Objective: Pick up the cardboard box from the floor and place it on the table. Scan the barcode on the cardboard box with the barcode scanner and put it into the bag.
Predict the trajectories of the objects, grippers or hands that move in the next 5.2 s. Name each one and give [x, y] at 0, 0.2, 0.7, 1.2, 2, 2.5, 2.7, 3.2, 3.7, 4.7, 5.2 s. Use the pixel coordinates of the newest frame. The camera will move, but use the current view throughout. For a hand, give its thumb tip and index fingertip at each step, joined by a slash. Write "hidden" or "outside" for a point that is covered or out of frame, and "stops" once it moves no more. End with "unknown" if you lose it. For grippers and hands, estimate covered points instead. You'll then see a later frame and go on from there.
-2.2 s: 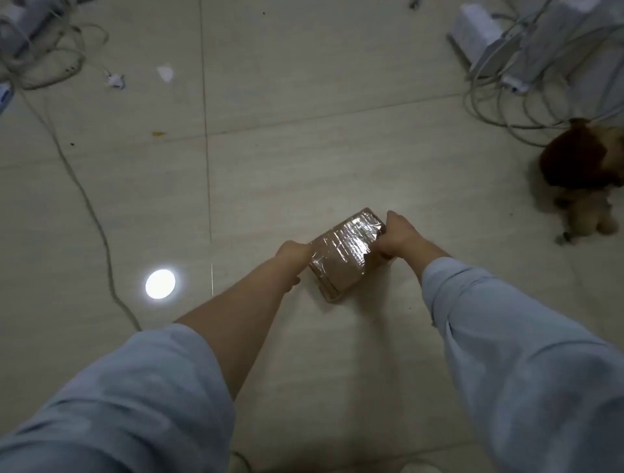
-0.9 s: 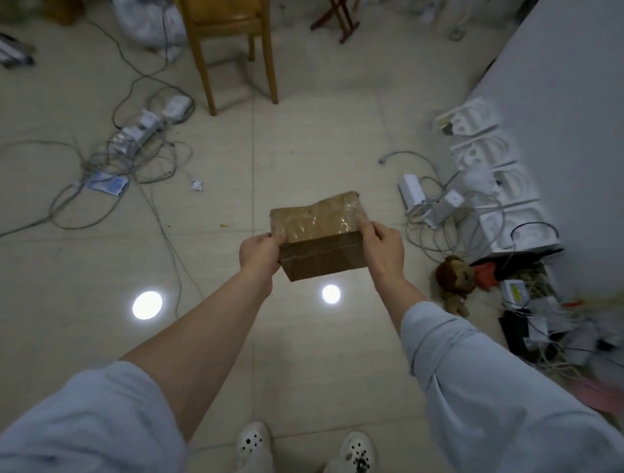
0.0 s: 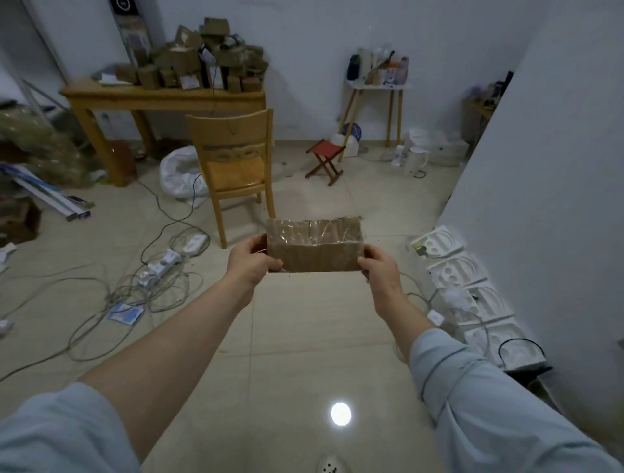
taped cardboard box with pale green label: [315, 245] [338, 224] [354, 184] [353, 143] [330, 91] [304, 66] [290, 59] [250, 37] [221, 29] [197, 8] [199, 9]
left hand: [279, 267]/[278, 237] [307, 245]/[300, 217] [329, 170]/[332, 177] [338, 128]/[335, 136] [317, 80]/[317, 84] [292, 63]/[292, 64] [280, 56]/[280, 57] [242, 41]/[243, 41] [214, 27]/[210, 29] [197, 10]/[195, 13] [201, 9]/[195, 10]
right hand: [358, 263]/[347, 252] [384, 219]/[375, 230] [382, 169]/[375, 186] [376, 134]/[372, 147] [343, 88]/[341, 91] [314, 64]/[313, 66] [301, 57]/[299, 59] [259, 35]/[257, 34] [229, 28]/[226, 34] [221, 24]/[226, 29] [220, 37]/[228, 42]

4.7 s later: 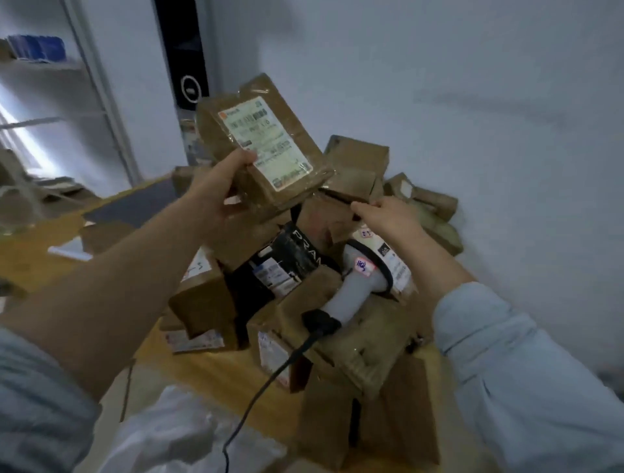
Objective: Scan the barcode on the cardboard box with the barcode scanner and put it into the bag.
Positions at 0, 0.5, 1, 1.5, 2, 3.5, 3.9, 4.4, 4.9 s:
taped cardboard box with pale green label: [263, 146] [190, 135] [183, 141] [151, 117] [47, 104] outside outside outside [72, 458]
gray corded barcode scanner: [356, 285] [354, 286] [360, 283] [337, 195] [194, 170] [73, 186] [56, 228] [68, 348] [131, 464]
left hand: [258, 157]/[251, 164] [272, 156]/[261, 148] [261, 160]/[253, 152] [228, 147]/[222, 138] [116, 136]/[104, 123] outside outside outside [52, 443]/[53, 456]
right hand: [351, 205]/[364, 226] [319, 275]/[348, 297] [324, 279]/[368, 289] [281, 212]/[310, 206] [143, 161]/[148, 167] [11, 187]/[23, 189] outside [21, 361]/[33, 360] outside

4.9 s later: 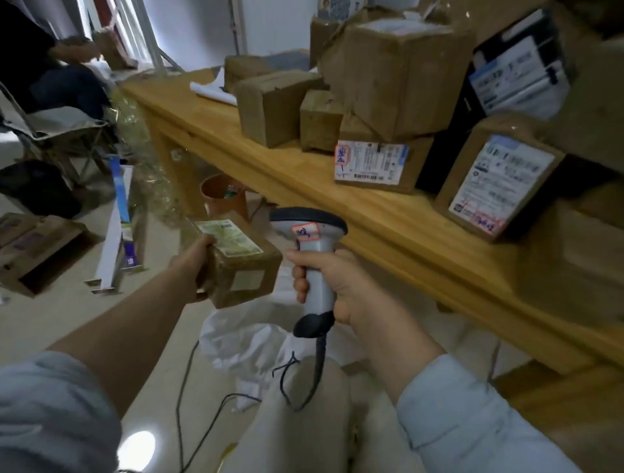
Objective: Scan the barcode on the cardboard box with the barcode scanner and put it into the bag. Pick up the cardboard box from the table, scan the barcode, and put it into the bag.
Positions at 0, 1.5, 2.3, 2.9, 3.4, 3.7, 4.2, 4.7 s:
taped cardboard box with pale green label: [234, 259] [283, 292] [276, 315] stops
gray corded barcode scanner: [314, 263] [338, 284] [477, 288] outside outside outside outside outside
cardboard box with yellow tape and 010 label: [595, 112] [595, 112] [595, 112] [595, 112] outside outside [525, 98] [473, 107]
left hand: [219, 238]/[213, 257] [279, 293]/[280, 286] [381, 199]/[376, 173] outside outside outside [517, 139]/[505, 126] [556, 197]/[501, 103]
right hand: [281, 258]/[292, 262] [319, 277]/[323, 280] [439, 267]/[444, 272] outside outside outside outside [617, 165]/outside

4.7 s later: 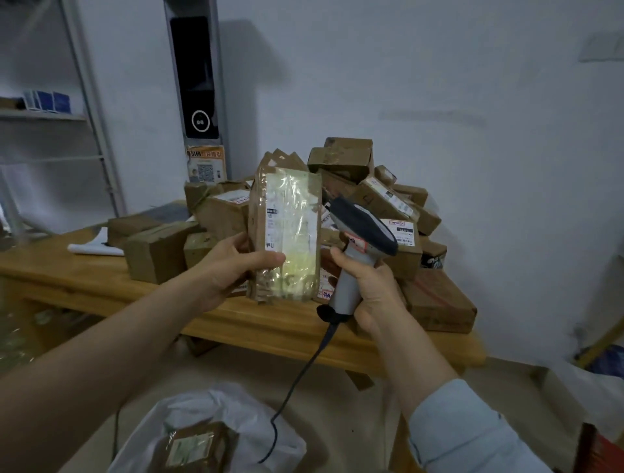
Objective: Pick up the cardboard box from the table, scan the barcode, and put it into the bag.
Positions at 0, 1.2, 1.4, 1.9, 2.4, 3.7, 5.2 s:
gray corded barcode scanner: [355, 259] [245, 284] [251, 278] [229, 290] [203, 305] [202, 320] [246, 383]
cardboard box with yellow tape and 010 label: [286, 234] [155, 259] [181, 265] [140, 274] [111, 282] [110, 303] hidden
left hand: [288, 273]/[279, 237] [119, 288]/[170, 274] [140, 277]/[153, 273] [124, 313]/[125, 293] [105, 326]/[84, 292] [105, 346]/[87, 324] unknown
right hand: [329, 253]/[341, 246] [212, 276]/[231, 269] [218, 281]/[235, 264] [197, 282]/[203, 288] [167, 310]/[183, 312] [163, 320]/[177, 326] [228, 385]/[232, 386]

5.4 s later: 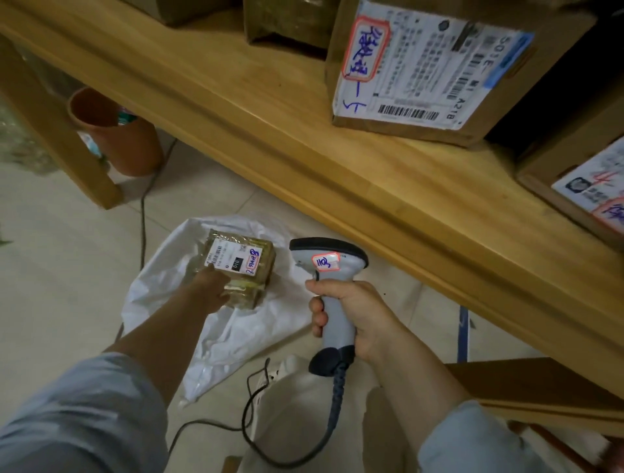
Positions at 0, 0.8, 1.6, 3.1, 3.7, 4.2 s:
gray corded barcode scanner: [334, 297] outside hidden hidden hidden hidden
cardboard box with yellow tape and 010 label: [237, 260] [240, 284] stops
left hand: [229, 284]/[236, 272] [400, 265]/[408, 237] outside unknown
right hand: [301, 289]/[309, 293] outside unknown

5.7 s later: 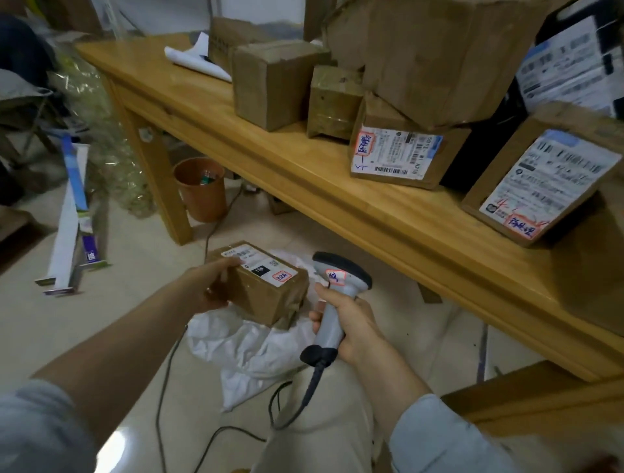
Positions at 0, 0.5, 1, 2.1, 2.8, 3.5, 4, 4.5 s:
gray corded barcode scanner: [334, 302] [334, 283] [337, 282] outside outside outside outside [621, 259]
cardboard box with 15H label: [258, 282] [277, 264] [280, 265] hidden hidden [349, 330] stops
cardboard box with blue-white label and red 4: [541, 178] [541, 178] [541, 178] [541, 178] [550, 177] [566, 157] [530, 123] [460, 63]
left hand: [246, 261]/[226, 273] [269, 265]/[269, 265] [270, 280]/[268, 273] [524, 226]/[522, 192] outside/[551, 84] [578, 129]/[605, 87] [564, 156]/[524, 34] [449, 90]/[422, 3]
right hand: [310, 288]/[315, 295] [315, 275]/[318, 280] [319, 275]/[322, 279] [604, 300]/[623, 302] outside outside outside [542, 238]/[570, 254]

